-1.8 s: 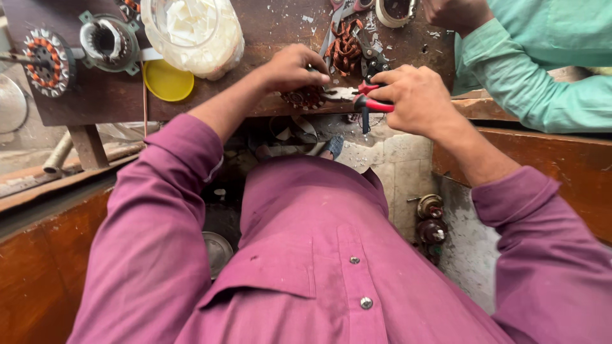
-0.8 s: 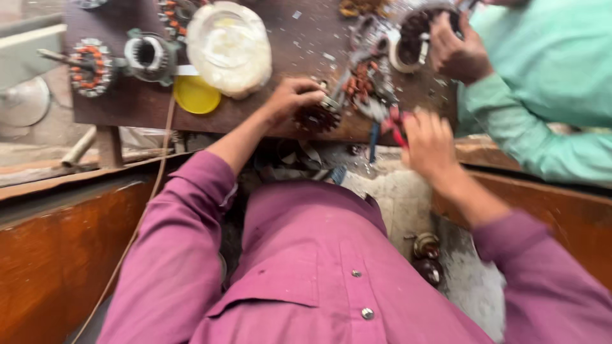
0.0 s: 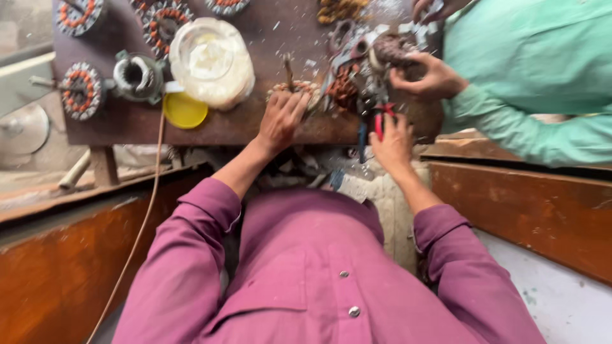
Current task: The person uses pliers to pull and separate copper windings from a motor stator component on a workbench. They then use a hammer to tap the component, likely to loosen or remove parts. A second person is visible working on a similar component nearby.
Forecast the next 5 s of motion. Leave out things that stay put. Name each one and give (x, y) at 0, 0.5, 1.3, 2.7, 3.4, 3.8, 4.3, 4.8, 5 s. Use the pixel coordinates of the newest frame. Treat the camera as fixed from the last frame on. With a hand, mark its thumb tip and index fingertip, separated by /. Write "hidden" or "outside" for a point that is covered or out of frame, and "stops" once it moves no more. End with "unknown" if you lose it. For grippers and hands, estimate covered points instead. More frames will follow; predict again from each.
motor stator with shaft and cut copper windings: (293, 96) (292, 112) (292, 112) (300, 110) (295, 109) (293, 97) (299, 103) stops
red-handled pliers: (382, 107) (381, 110) (369, 100) (361, 85) stops
metal snips with blue-gray handles: (366, 113) (366, 113) (379, 140) (330, 162) (328, 158) (320, 146) (325, 152) stops
left hand: (299, 115)/(306, 96) (298, 167)/(285, 153) (359, 168)/(349, 177) (311, 94)/(307, 86) (297, 94)/(303, 83) (291, 85)/(299, 73) (297, 90)/(303, 78) (300, 91)/(307, 81) (301, 94)/(307, 83)
right hand: (371, 131)/(384, 110) (371, 140)/(396, 118) (380, 99)/(382, 90) (349, 198)/(332, 180) (341, 188)/(330, 175) (328, 175)/(326, 161) (350, 188)/(333, 180) (351, 188)/(348, 175) (348, 187)/(334, 178)

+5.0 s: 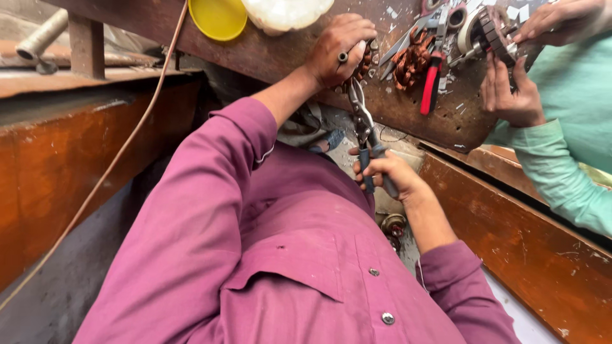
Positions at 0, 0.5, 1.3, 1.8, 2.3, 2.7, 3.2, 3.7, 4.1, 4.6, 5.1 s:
metal snips with blue-gray handles: (364, 131) (361, 133) (365, 137) (363, 134) (371, 145) (353, 138) (352, 140) (354, 139) (357, 144) (359, 148) (363, 134)
left hand: (359, 47)/(370, 35) (358, 50)/(371, 34) (359, 47)/(372, 35) (358, 48)/(371, 36) (360, 46)/(373, 30) (356, 51)/(371, 36) (359, 55)/(373, 43) (364, 51)/(378, 37) (361, 52)/(379, 39) (364, 56)/(384, 42) (381, 57)/(392, 40)
right hand: (365, 168)/(352, 152) (360, 169)/(359, 155) (368, 175)/(355, 158) (366, 172)/(346, 158) (362, 180)/(353, 158) (352, 171)/(337, 155) (345, 168)/(336, 155) (350, 172)/(340, 159) (355, 177)/(344, 163) (358, 181)/(346, 165) (363, 162)/(366, 160)

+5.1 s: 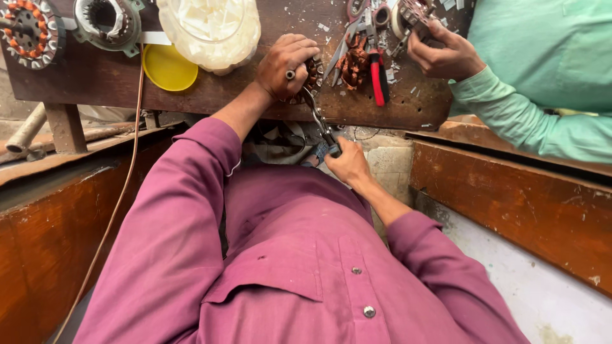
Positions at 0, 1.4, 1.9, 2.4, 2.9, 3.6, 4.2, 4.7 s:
motor stator with shaft and cut copper windings: (303, 77) (295, 75) (298, 91) (294, 88) (296, 90) (292, 76) (289, 79) (287, 81)
metal snips with blue-gray handles: (324, 131) (320, 126) (309, 134) (304, 137) (312, 135) (311, 132) (306, 133) (318, 152)
left hand: (309, 65)/(316, 49) (307, 72)/(317, 56) (304, 99)/(318, 79) (299, 92)/(312, 73) (310, 91)/(324, 72) (298, 70)/(308, 46) (299, 79)/(309, 51) (296, 66)/(301, 55)
right hand: (330, 155)/(333, 152) (324, 154)/(316, 141) (308, 159)/(307, 151) (299, 157)/(303, 152) (306, 166)/(307, 152) (307, 160)/(301, 150) (305, 154)/(307, 145) (315, 175)/(306, 166)

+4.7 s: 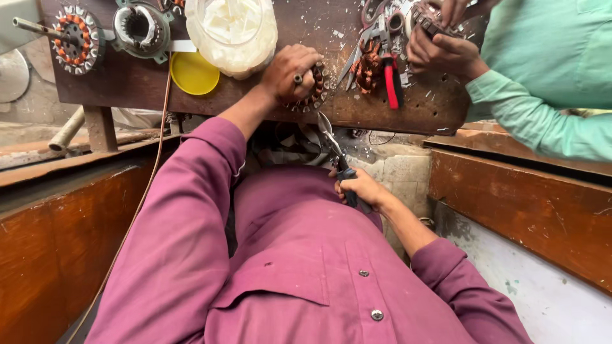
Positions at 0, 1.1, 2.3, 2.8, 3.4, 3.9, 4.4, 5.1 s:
metal snips with blue-gray handles: (338, 159) (335, 152) (329, 143) (335, 149) (330, 148) (326, 146) (336, 151) (335, 154)
left hand: (317, 70)/(322, 59) (310, 78)/(322, 59) (320, 77)/(322, 49) (321, 80)/(324, 57) (310, 80)/(323, 64) (315, 81)/(325, 62) stops
right hand: (335, 182)/(325, 173) (339, 178)/(336, 179) (329, 173)/(329, 165) (340, 178)/(325, 170) (333, 176)/(325, 164) (322, 170)/(325, 166) (337, 177)/(329, 170) (341, 183)/(330, 176)

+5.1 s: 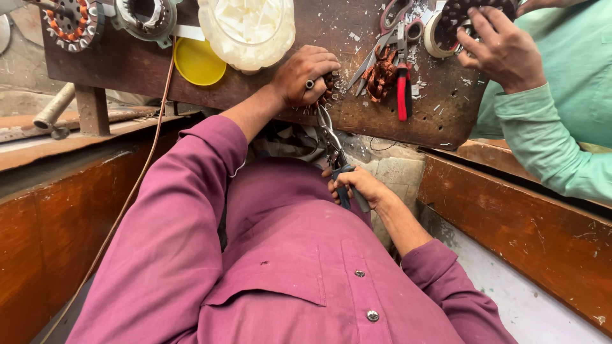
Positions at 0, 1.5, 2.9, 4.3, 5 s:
motor stator with shaft and cut copper windings: (318, 87) (322, 81) (315, 74) (322, 83) (328, 89)
metal snips with blue-gray handles: (335, 153) (344, 147) (335, 138) (337, 147) (341, 142)
left hand: (325, 82)/(337, 64) (321, 73)/(329, 49) (322, 68)/(330, 50) (324, 75)/(335, 60) (333, 84)/(341, 69)
right hand: (338, 183)/(327, 174) (345, 175)/(337, 167) (328, 162)/(329, 163) (334, 171)/(327, 165) (336, 163)/(329, 155)

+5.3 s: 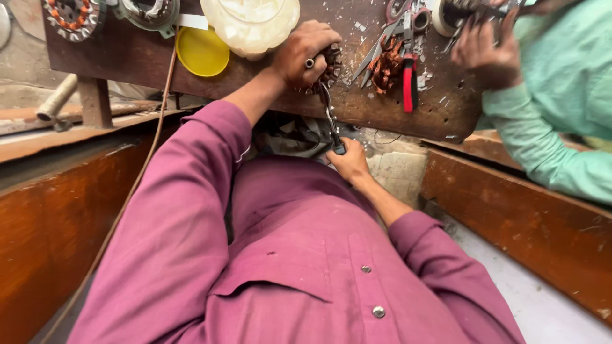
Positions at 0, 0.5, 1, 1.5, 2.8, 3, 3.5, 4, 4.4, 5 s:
motor stator with shaft and cut copper windings: (320, 66) (313, 55) (316, 60) (317, 59) (327, 60) (340, 61) (354, 72) (344, 90) (332, 93) (334, 93)
metal snips with blue-gray handles: (333, 126) (333, 131) (332, 120) (334, 121) (333, 119) (340, 125) (356, 133) (357, 153) (347, 150) (345, 153)
left hand: (331, 64)/(339, 40) (319, 43)/(333, 22) (324, 51)/(331, 38) (327, 52)/(333, 39) (328, 51)/(337, 27) (338, 55)/(350, 26) (351, 68)/(364, 38) (340, 85)/(361, 55) (331, 89)/(345, 60) (337, 90)/(353, 58)
right hand: (324, 148)/(329, 147) (339, 162)/(321, 156) (328, 145)/(331, 145) (330, 141)/(324, 143) (327, 146)/(329, 146) (335, 151)/(334, 152) (350, 159)/(350, 156) (355, 183)/(345, 181) (346, 176)/(340, 170) (345, 178)/(340, 180)

